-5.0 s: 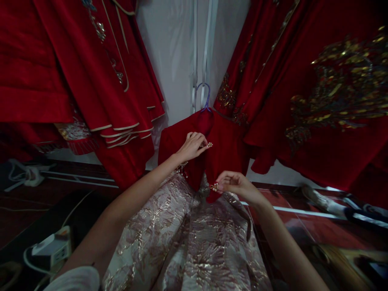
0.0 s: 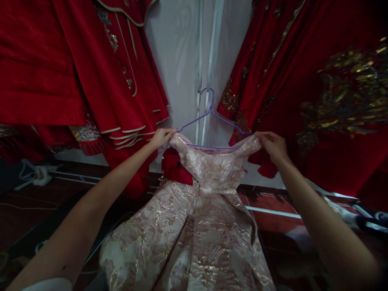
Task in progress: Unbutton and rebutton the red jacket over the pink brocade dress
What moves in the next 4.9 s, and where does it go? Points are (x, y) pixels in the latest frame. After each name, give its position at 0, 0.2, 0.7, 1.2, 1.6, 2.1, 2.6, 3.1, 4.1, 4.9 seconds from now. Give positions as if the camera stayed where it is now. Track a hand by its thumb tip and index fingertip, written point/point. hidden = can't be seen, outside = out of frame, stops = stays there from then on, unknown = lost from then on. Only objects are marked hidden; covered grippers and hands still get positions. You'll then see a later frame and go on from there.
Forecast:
left hand: (175, 133)/(176, 135) (169, 146)/(165, 152) (212, 154)/(211, 155) (210, 157)/(211, 158) (208, 157)/(210, 157) (217, 151)/(219, 154) (164, 138)/(164, 140) (168, 134)/(169, 134) (176, 164)/(175, 161) (160, 142)/(163, 141)
right hand: (258, 135)/(257, 134) (257, 152)/(257, 152) (251, 141)/(248, 141) (269, 140)/(268, 140) (273, 142)/(273, 141) (238, 124)/(237, 124) (239, 126)/(240, 126) stops

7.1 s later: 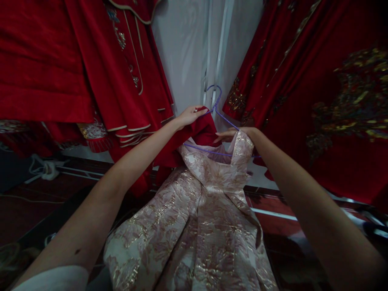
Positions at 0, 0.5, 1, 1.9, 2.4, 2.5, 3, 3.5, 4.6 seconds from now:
red jacket: (195, 133) (212, 137) (215, 139) (216, 140) (213, 142) (212, 151) (213, 158) stops
left hand: (211, 110)/(210, 113) (191, 116)/(191, 119) (183, 128)/(184, 126) (179, 137)/(177, 132) (198, 143)/(198, 140) (206, 148)/(206, 144) (208, 156)/(205, 151) (206, 160)/(209, 156) (215, 157)/(215, 158)
right hand: (218, 136)/(218, 133) (245, 130)/(244, 126) (264, 132)/(265, 128) (262, 141)/(266, 144) (222, 143)/(225, 146) (213, 145)/(215, 148) (218, 150)/(219, 151) (213, 155)/(213, 151) (219, 153)/(217, 146)

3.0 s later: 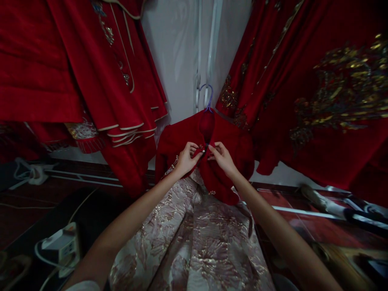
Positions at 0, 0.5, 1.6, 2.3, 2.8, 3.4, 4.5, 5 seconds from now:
left hand: (201, 153)/(199, 148) (200, 157)/(203, 153) (208, 154)/(208, 155) (203, 150)/(207, 152) (198, 171)/(197, 170) (189, 164)/(188, 161) (187, 158)/(186, 156) (185, 163)/(184, 158)
right hand: (210, 147)/(212, 148) (206, 151)/(206, 148) (212, 150)/(210, 143) (215, 171)/(216, 169) (213, 171)/(216, 169) (201, 169)/(200, 164) (191, 156)/(189, 153) (195, 158)/(190, 155)

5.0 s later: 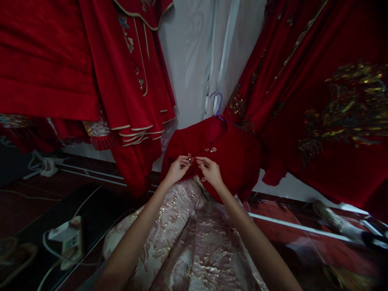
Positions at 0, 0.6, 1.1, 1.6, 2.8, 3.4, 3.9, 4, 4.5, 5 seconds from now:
left hand: (190, 166)/(190, 162) (184, 183)/(183, 178) (187, 186)/(186, 181) (187, 187)/(186, 180) (185, 183)/(186, 179) (188, 183)/(188, 181) (188, 169)/(188, 167) (187, 162)/(187, 161) (189, 161)/(192, 160) (192, 161)/(192, 160)
right hand: (201, 162)/(196, 159) (204, 186)/(207, 185) (190, 181)/(189, 180) (192, 180)/(190, 179) (194, 180)/(192, 177) (193, 184)/(193, 180) (194, 186)/(195, 184) (197, 190)/(198, 187) (204, 193)/(203, 189) (203, 190)/(204, 188)

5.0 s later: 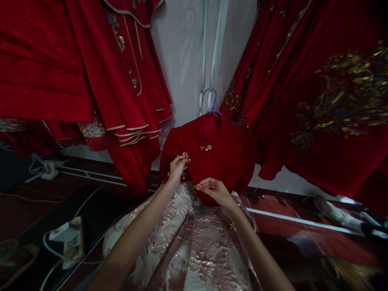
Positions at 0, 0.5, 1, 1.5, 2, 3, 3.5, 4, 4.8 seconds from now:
red jacket: (209, 157) (209, 158) (210, 158) (209, 158) (207, 135) (212, 142) (172, 166) stops
pink brocade dress: (192, 236) (192, 236) (192, 236) (192, 236) (192, 236) (192, 236) (197, 219) stops
left hand: (188, 159)/(188, 158) (208, 153)/(210, 146) (209, 151)/(211, 150) (208, 149)/(207, 147) (184, 136)/(190, 132) unknown
right hand: (199, 187)/(200, 185) (213, 195)/(211, 192) (220, 190)/(216, 187) (217, 139)/(216, 136) (224, 133)/(237, 132) (243, 130)/(252, 135) (249, 135)/(247, 138) (265, 148)/(260, 151) unknown

